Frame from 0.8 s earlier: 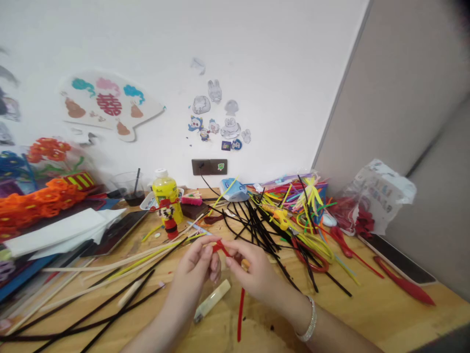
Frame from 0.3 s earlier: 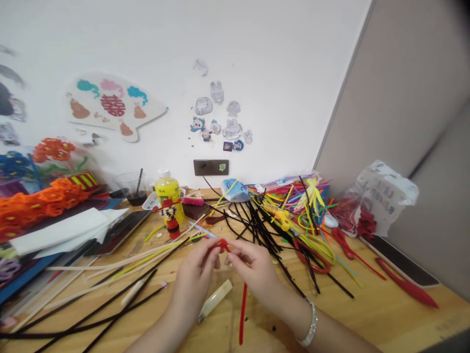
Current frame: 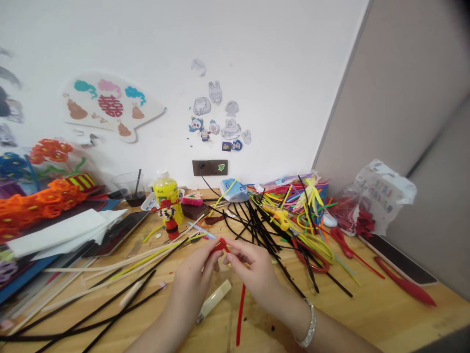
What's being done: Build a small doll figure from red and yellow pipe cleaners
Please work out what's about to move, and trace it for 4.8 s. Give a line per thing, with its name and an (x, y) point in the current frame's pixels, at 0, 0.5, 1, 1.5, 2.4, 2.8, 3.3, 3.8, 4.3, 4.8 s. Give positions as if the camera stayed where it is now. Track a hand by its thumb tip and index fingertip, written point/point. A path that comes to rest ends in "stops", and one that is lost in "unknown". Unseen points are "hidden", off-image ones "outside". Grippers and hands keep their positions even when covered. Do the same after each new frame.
red pipe cleaner: (242, 295) (242, 295) (243, 283) (250, 284) (238, 282) (233, 286) (238, 288) (209, 265) (212, 243) (204, 242)
thin yellow stick tool: (245, 262) (244, 262) (247, 257) (243, 255) (247, 253) (242, 258) (237, 259) (243, 260) hidden hidden
left hand: (219, 253)/(221, 241) (217, 254)/(222, 242) (219, 251)/(223, 241) (226, 250)/(227, 247) (227, 249)/(225, 249) (228, 251)/(223, 258) (226, 250)/(220, 259) (228, 252)/(224, 258) (227, 253)/(225, 258) (230, 253)/(224, 261)
right hand: (230, 256)/(220, 243) (232, 258)/(220, 247) (233, 255)/(220, 246) (235, 257)/(225, 250) (232, 252)/(225, 249) (232, 257)/(225, 253) (232, 261)/(221, 240) (231, 256)/(221, 248) (229, 252)/(223, 255) (231, 251)/(229, 253)

